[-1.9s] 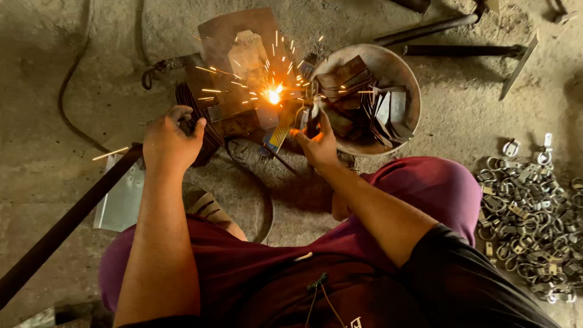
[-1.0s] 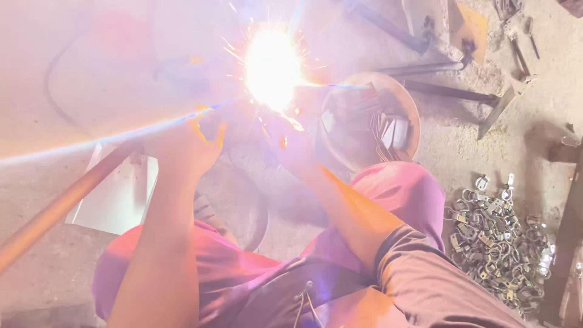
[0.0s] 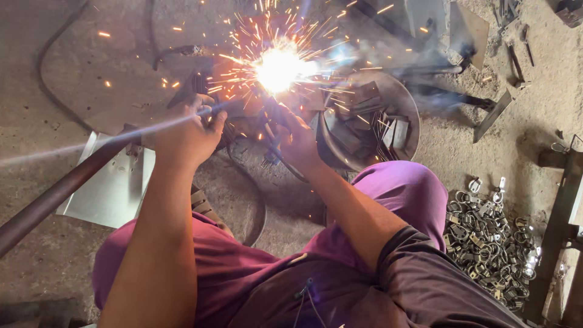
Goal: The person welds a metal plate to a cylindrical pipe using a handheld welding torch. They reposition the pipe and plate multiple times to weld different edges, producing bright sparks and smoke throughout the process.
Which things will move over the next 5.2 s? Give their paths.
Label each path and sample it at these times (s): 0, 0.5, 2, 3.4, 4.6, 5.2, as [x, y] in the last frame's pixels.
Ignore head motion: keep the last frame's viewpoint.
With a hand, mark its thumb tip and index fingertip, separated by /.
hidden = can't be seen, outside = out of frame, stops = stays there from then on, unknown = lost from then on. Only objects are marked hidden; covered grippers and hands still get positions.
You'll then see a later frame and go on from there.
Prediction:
black welding electrode holder: [273, 117] [276, 116] [278, 111] [278, 121] [282, 130] [293, 125]
left hand: [223, 116]/[210, 104] [222, 114]/[209, 104] [218, 116]/[205, 107] [216, 115]/[202, 106] [212, 116]/[198, 105] [216, 110]/[198, 103]
right hand: [281, 127]/[281, 105] [281, 128]/[284, 104] [284, 125]/[286, 106] [286, 135]/[289, 121] [284, 140]/[288, 126] [284, 135]/[288, 127]

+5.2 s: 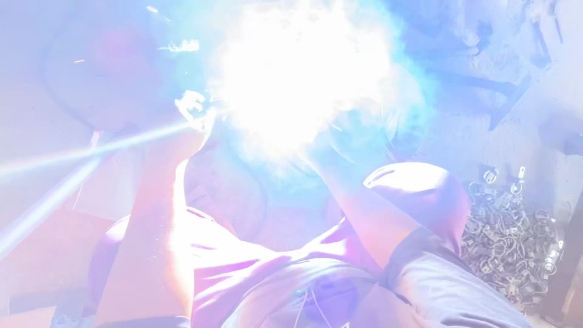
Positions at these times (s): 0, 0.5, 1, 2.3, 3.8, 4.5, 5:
black welding electrode holder: [296, 118] [304, 114] hidden [283, 117] [284, 115] [285, 113] [303, 63]
left hand: [215, 108]/[197, 101] [216, 113]/[205, 103] [217, 114]/[203, 104] [212, 113]/[199, 102] [208, 113]/[195, 102] [211, 109]/[198, 97] [225, 124]/[207, 105]
right hand: [287, 129]/[291, 121] [312, 111]/[301, 116] [269, 124]/[287, 106] [264, 130]/[287, 116] [262, 130]/[289, 111] [266, 123]/[285, 113] [288, 98]/[315, 53]

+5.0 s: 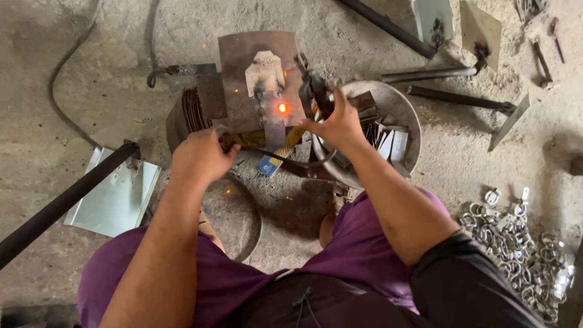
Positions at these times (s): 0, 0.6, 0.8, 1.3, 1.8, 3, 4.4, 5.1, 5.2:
black welding electrode holder: [315, 91] [292, 94] [294, 95] [294, 95] [297, 96] [298, 97] [342, 48] [348, 58] [341, 59]
curved rusty plate with bracket: [262, 82] [262, 82] [262, 82] [262, 82] [262, 82] [262, 82] [255, 76] outside outside
left hand: [239, 147]/[224, 129] [240, 149]/[228, 133] [239, 149]/[226, 131] [239, 148]/[226, 131] [239, 147]/[228, 134] [238, 147]/[226, 131] [267, 137]/[267, 138] outside outside
right hand: [300, 123]/[327, 82] [289, 126]/[300, 89] [290, 125]/[300, 92] [290, 124]/[300, 91] [291, 120]/[301, 86] [292, 122]/[302, 87] [327, 75]/[339, 54] [343, 49]/[349, 37] [330, 69]/[330, 43]

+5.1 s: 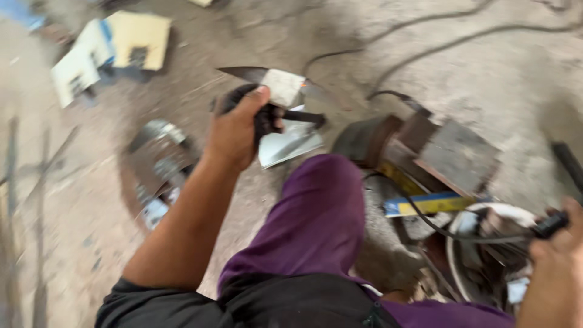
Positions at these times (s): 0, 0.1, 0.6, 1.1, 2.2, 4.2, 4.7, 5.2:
black welding electrode holder: [552, 224] [544, 219] [511, 222] [519, 233] [512, 245] [522, 249] [528, 248] [531, 242]
curved rusty plate with bracket: [281, 87] [228, 93] [118, 140] [154, 172] [154, 172] hidden hidden hidden
dark pipe with silver plate attached: [291, 135] [291, 135] [291, 135] [291, 135] [291, 135] [418, 84] [402, 91] [388, 96]
left hand: [264, 90]/[275, 97] [210, 98]/[220, 103] [111, 145]/[122, 147] [235, 223]/[231, 227] [260, 141]/[244, 132] [449, 69]/[446, 44] unknown
right hand: [556, 213]/[567, 210] [526, 217]/[542, 201] [496, 229]/[512, 203] [510, 216]/[512, 214] [498, 245]/[506, 241] [505, 248]/[522, 252] [511, 249]/[524, 249] [519, 243]/[526, 243]

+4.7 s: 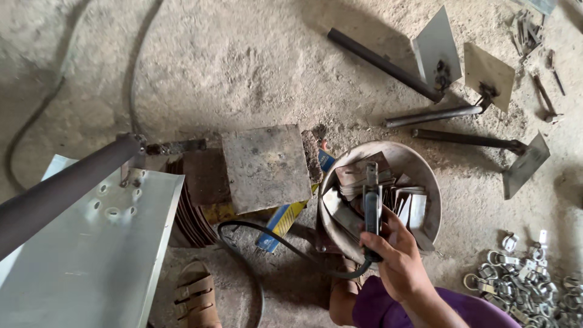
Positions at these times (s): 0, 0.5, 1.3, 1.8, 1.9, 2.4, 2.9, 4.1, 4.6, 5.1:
black welding electrode holder: [372, 210] [372, 215] [382, 209] [339, 225] [324, 228] [318, 228] [313, 233] [343, 231] [318, 216] [292, 184]
dark pipe with silver plate attached: [64, 230] [67, 212] [299, 273] [297, 264] [301, 267] [316, 278] [315, 280] [309, 277] [323, 302] [329, 305]
right hand: [364, 235]/[370, 204] [366, 241]/[368, 207] [371, 229]/[381, 206] [328, 255]/[351, 211] [320, 260]/[338, 215] [308, 251]/[322, 230] [306, 253]/[321, 230] [326, 253]/[336, 231] [308, 222]/[308, 204] [268, 213]/[304, 179]

